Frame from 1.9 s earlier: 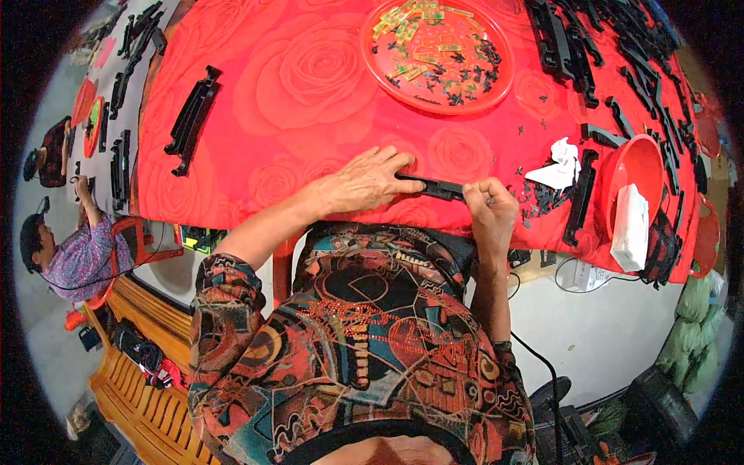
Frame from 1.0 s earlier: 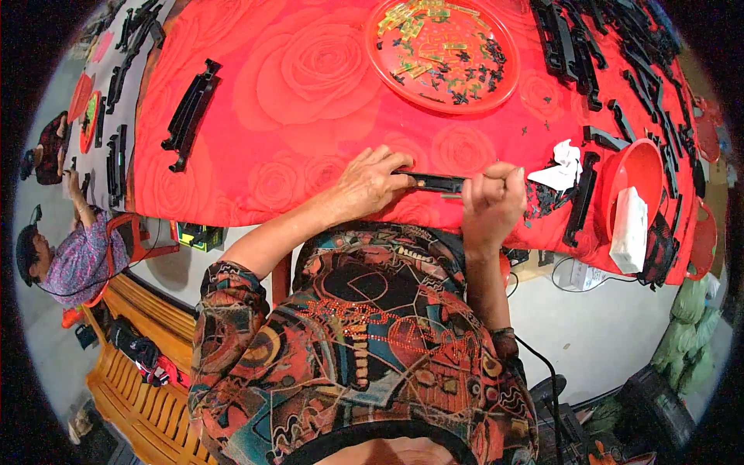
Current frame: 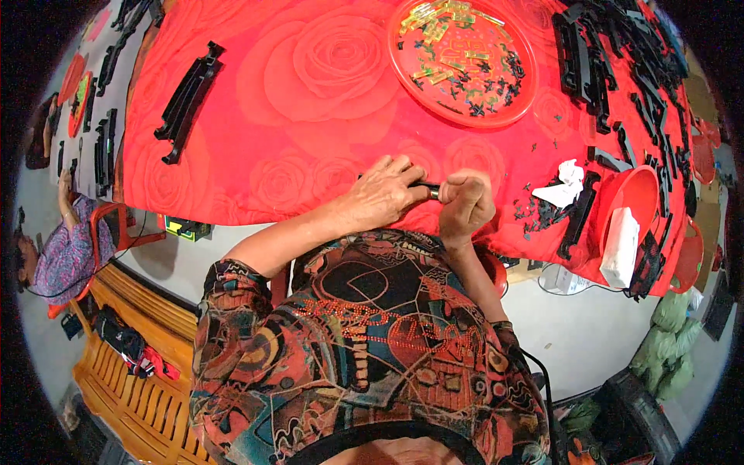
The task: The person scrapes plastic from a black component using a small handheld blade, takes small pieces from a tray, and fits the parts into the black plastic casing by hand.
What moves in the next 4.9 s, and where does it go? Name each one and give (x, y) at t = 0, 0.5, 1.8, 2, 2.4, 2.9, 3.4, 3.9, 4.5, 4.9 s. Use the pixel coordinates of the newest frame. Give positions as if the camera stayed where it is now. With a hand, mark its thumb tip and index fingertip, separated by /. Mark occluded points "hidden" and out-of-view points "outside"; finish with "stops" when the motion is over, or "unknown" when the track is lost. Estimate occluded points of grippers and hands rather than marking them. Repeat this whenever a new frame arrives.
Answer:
long black plastic casing: (425, 189) (430, 187) (436, 182) (433, 184) (432, 184) (429, 187) (413, 183) (411, 183) (415, 184) (421, 186)
small handheld blade: (437, 193) (519, 210) hidden hidden hidden hidden hidden hidden hidden hidden
left hand: (414, 203)/(424, 197) (414, 195)/(423, 189) (427, 194)/(433, 183) (430, 195)/(437, 184) (430, 192)/(437, 183) (445, 194)/(443, 191) (381, 192)/(381, 162) (389, 191)/(388, 177) stops
right hand: (477, 180)/(451, 177) (540, 167)/(532, 167) (474, 183)/(483, 186) (472, 183)/(481, 186) (467, 187)/(475, 194) (466, 195)/(470, 196) (458, 183)/(461, 190) (450, 185)/(459, 193) (450, 183)/(459, 194) (465, 188)/(475, 200)

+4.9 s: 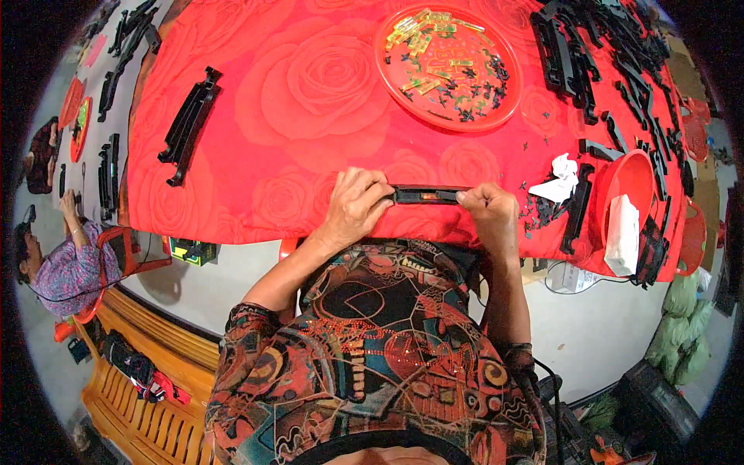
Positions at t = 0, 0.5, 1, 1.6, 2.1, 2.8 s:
left hand: (387, 203)/(388, 191) (387, 203)/(388, 191) (386, 202)/(387, 189) (399, 200)/(397, 180) (416, 190)/(406, 175) (417, 194)/(401, 178)
right hand: (462, 194)/(473, 205) (444, 193)/(461, 199) (442, 192)/(457, 200) (440, 192)/(455, 196) (437, 191)/(449, 191) (433, 196)/(442, 198)

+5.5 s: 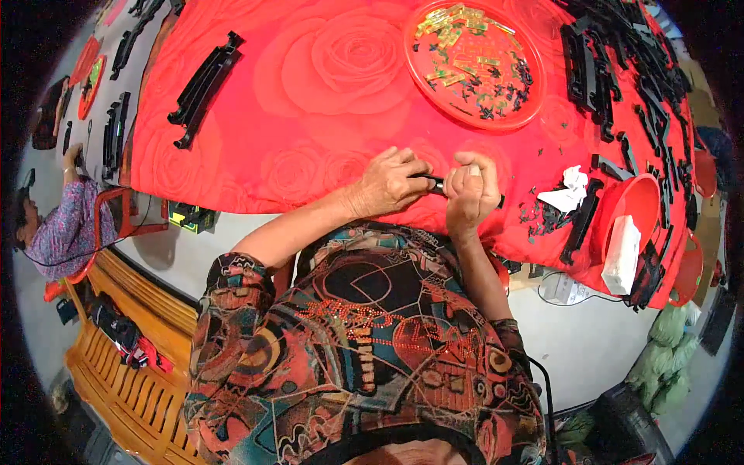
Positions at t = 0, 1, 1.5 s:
left hand: (420, 194)/(428, 186) (421, 191)/(423, 181) (421, 192)/(418, 175)

